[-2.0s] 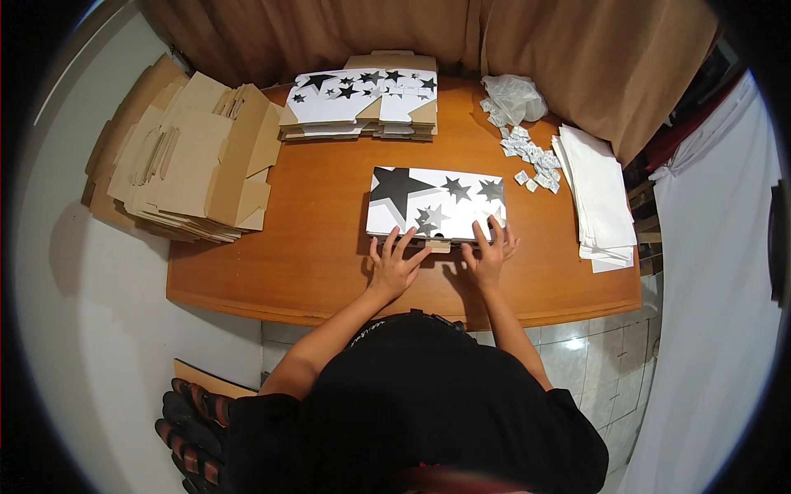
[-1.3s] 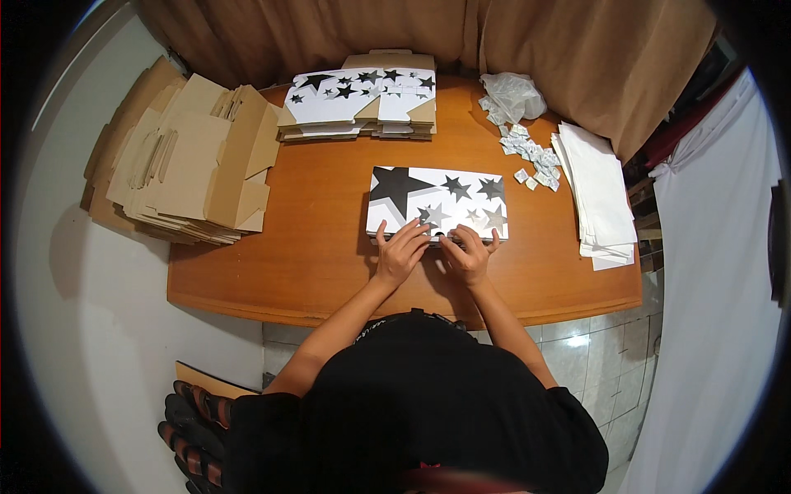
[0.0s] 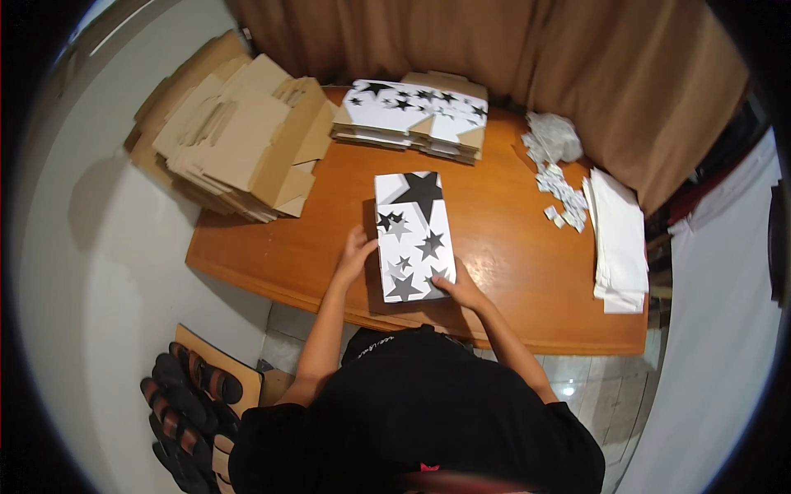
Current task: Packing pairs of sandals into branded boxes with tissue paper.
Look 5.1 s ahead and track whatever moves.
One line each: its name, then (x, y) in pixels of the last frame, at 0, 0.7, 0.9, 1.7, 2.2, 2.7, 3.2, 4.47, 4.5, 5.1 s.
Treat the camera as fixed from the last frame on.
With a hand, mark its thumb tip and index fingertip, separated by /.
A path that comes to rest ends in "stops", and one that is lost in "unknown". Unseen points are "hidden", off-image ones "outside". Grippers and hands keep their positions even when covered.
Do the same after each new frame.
white shoe box with black stars: (414, 236) (300, 218) (213, 203) hidden hidden hidden hidden hidden hidden hidden
left hand: (378, 241)/(368, 230) (284, 292)/(272, 258) (222, 303)/(199, 252) unknown
right hand: (434, 281)/(442, 257) (329, 303)/(352, 238) (262, 297)/(276, 213) unknown

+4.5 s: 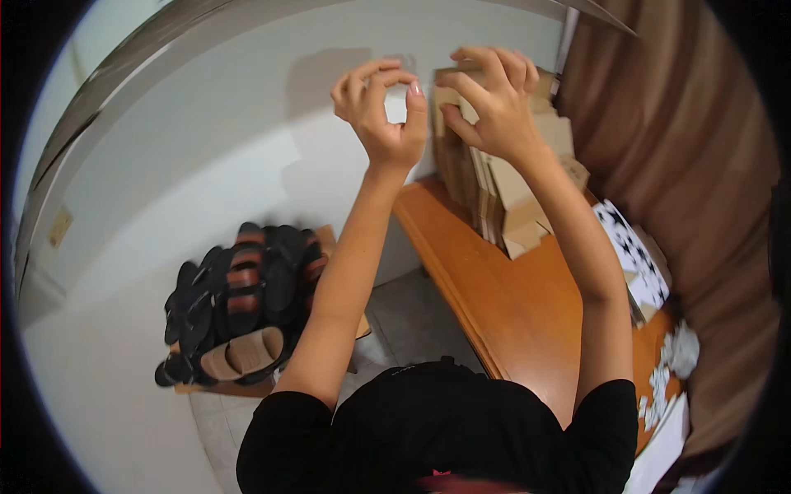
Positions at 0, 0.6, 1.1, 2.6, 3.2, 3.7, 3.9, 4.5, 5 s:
white shoe box with black stars: (633, 256) (633, 256) (630, 261) (652, 271) (637, 307) (637, 308) (610, 330) (588, 333) (586, 342)
left hand: (426, 87)/(414, 78) (609, 252)/(609, 246) (608, 293)/(607, 281) (684, 250)/(683, 248) (685, 238)/(688, 235) (608, 247)/(611, 235) (561, 285)/(559, 264) (545, 292)/(529, 278) (552, 282)/(551, 281)
right hand: (452, 102)/(452, 82) (613, 290)/(620, 282) (626, 313)/(637, 312) (647, 316)/(658, 342) (574, 340)/(571, 340) (648, 385)/(649, 385) (650, 381)/(650, 379) (647, 363)/(649, 365) (605, 358)/(612, 355)

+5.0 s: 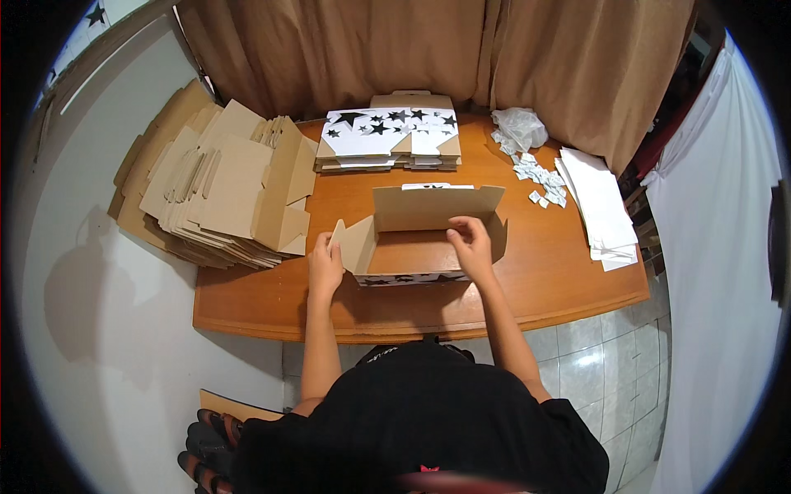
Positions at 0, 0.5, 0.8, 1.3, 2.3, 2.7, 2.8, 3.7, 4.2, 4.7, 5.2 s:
white shoe box with black stars: (423, 237) (436, 239) (439, 240) (439, 248) (429, 246) (427, 246) (429, 247) (422, 249) (418, 243) (422, 243) (427, 242)
left hand: (337, 243)/(337, 242) (392, 266)/(362, 236) (402, 280)/(364, 235) (401, 281)/(386, 247) (399, 275)/(382, 233) (403, 284)/(389, 239) (405, 285)/(391, 238) (404, 288)/(393, 244) (351, 252)/(338, 238) (411, 284)/(402, 262) (399, 279)/(396, 271)
right hand: (450, 233)/(452, 223) (487, 231)/(508, 214) (491, 237)/(508, 213) (496, 241)/(507, 216) (490, 256)/(487, 229) (508, 243)/(523, 237) (527, 241)/(532, 243) (464, 253)/(492, 222) (450, 245)/(483, 209) (449, 245)/(480, 210) (465, 224)/(483, 210)

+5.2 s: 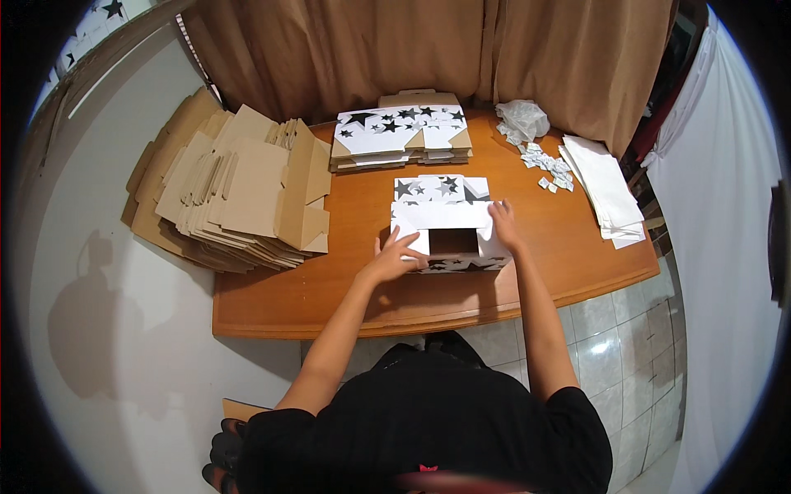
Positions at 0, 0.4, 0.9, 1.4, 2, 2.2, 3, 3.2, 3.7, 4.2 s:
white shoe box with black stars: (447, 231) (446, 230) (446, 230) (444, 225) (487, 186) (496, 192) (506, 192) (507, 191) (507, 196) (499, 201)
left hand: (425, 267)/(420, 261) (415, 236)/(402, 221) (409, 237)/(385, 222) (411, 245)/(395, 244) (519, 240)/(525, 212) (533, 256)/(549, 237) (452, 236)/(446, 220) (450, 236)/(447, 227) (450, 237)/(447, 234) (447, 233)/(438, 221)
right hand: (481, 211)/(496, 198) (478, 228)/(494, 205) (477, 231)/(496, 206) (477, 227)/(500, 210) (520, 217)/(504, 219) (561, 212)/(535, 218) (534, 235)/(538, 222) (536, 248)/(541, 237) (544, 244)/(547, 239) (539, 235)/(548, 225)

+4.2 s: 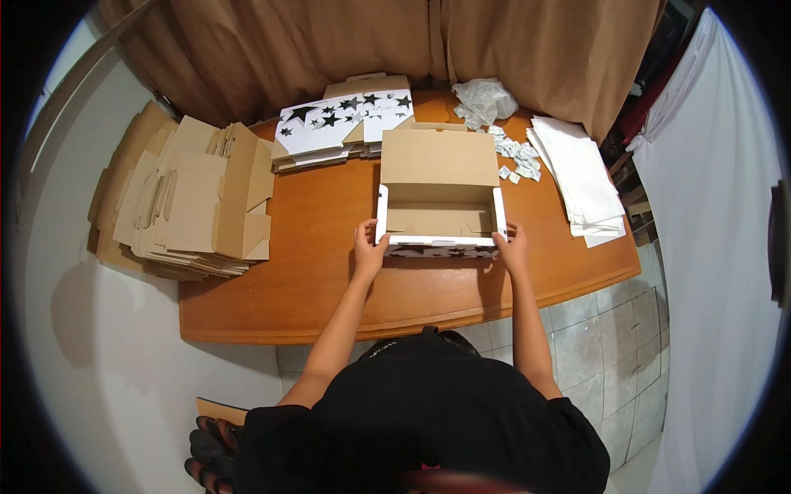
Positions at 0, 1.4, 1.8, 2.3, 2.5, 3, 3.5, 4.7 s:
white tissue paper sheet: (578, 174) (582, 174) (589, 171) (536, 209) (503, 194) (452, 204) (454, 203) (449, 188)
left hand: (387, 234)/(377, 221) (538, 237)/(541, 223) (549, 215)/(544, 211) (507, 210)/(509, 208) (469, 205)/(472, 199) (416, 226)/(403, 211) (468, 232)/(463, 211) (445, 241)/(461, 222)
right hand: (495, 234)/(507, 222) (583, 229)/(590, 219) (577, 211)/(580, 209) (494, 254)/(499, 249) (487, 252)/(492, 243) (467, 196)/(469, 182) (459, 188)/(457, 166) (483, 174)/(491, 152)

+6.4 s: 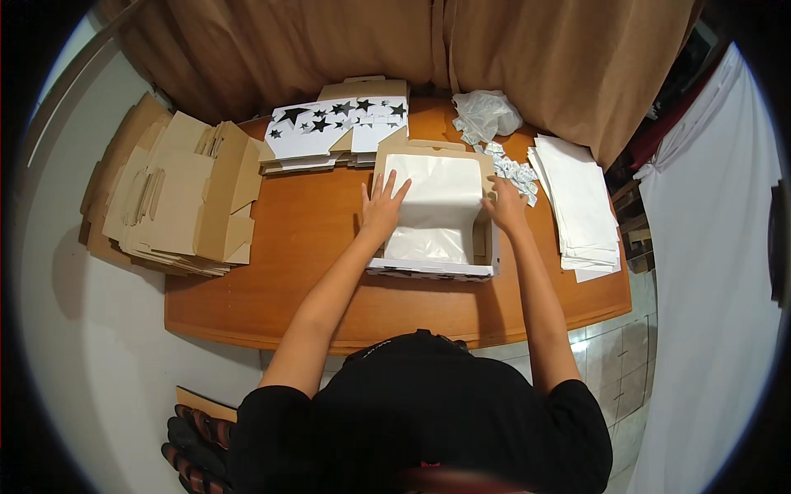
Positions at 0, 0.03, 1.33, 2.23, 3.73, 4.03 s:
white shoe box with black stars: (434, 219) (434, 219) (347, 297) (341, 287) stops
white tissue paper sheet: (431, 209) (431, 209) (340, 263) stops
left hand: (400, 217)/(409, 183) (400, 217)/(410, 183) (311, 329)/(281, 329) outside outside outside
right hand: (482, 208)/(488, 183) (479, 207)/(484, 181) (401, 283)/(415, 253) (282, 475)/(264, 470) (256, 467)/(249, 458) (257, 468)/(249, 459)

